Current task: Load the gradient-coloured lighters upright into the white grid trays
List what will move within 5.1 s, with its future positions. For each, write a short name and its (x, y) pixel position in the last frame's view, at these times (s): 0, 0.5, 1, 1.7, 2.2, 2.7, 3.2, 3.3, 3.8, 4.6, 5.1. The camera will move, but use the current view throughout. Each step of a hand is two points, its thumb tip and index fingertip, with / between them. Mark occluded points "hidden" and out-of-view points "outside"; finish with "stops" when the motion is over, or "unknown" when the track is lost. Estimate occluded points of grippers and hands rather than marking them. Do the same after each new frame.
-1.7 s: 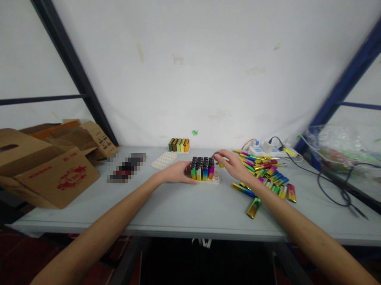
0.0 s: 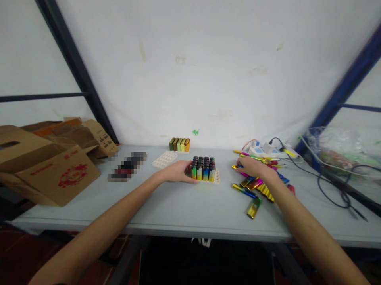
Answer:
magenta-gold gradient lighter: (237, 169) (227, 175) (229, 181) (225, 181) (220, 173) (231, 154) (228, 159) (228, 159) (227, 153) (218, 163) (217, 165)
right hand: (235, 170)/(237, 168) (227, 164)/(229, 166) (225, 177)/(229, 174) (227, 184)/(224, 180) (220, 178)/(217, 174) (228, 144)/(226, 158) (225, 155)/(230, 162) (224, 155)/(229, 162) (227, 146)/(222, 154) (216, 162)/(218, 160) (217, 167)/(217, 163)

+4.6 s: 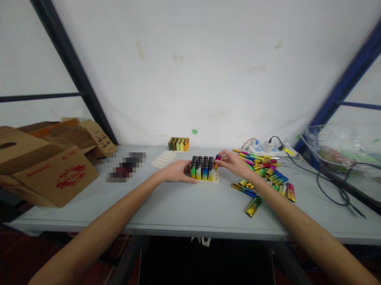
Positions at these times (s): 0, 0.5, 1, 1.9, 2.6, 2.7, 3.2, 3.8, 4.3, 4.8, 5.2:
purple-gold gradient lighter: hidden hidden hidden (230, 161) (228, 162) (227, 157) (230, 149) (231, 152) (229, 154) (221, 160) (217, 167)
right hand: (215, 161)/(217, 159) (216, 166)/(217, 162) (226, 165)/(221, 161) (228, 161)/(227, 162) (228, 162)/(227, 159) (228, 161)/(225, 158) (225, 151)/(222, 148) (222, 150)/(230, 162) (220, 151)/(228, 162) (217, 157)/(219, 160) (216, 165)/(217, 162)

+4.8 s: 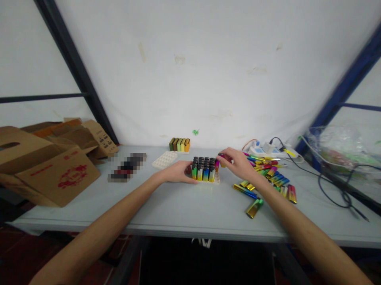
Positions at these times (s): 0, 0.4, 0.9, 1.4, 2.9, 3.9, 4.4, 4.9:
purple-gold gradient lighter: (222, 161) (217, 168) (217, 167) (218, 167) (218, 167) (218, 167) hidden hidden
blue-gold gradient lighter: hidden hidden hidden hidden hidden (228, 153) (218, 169) (218, 168)
right hand: (217, 158)/(219, 161) (217, 166)/(217, 163) (218, 165)/(216, 160) unknown

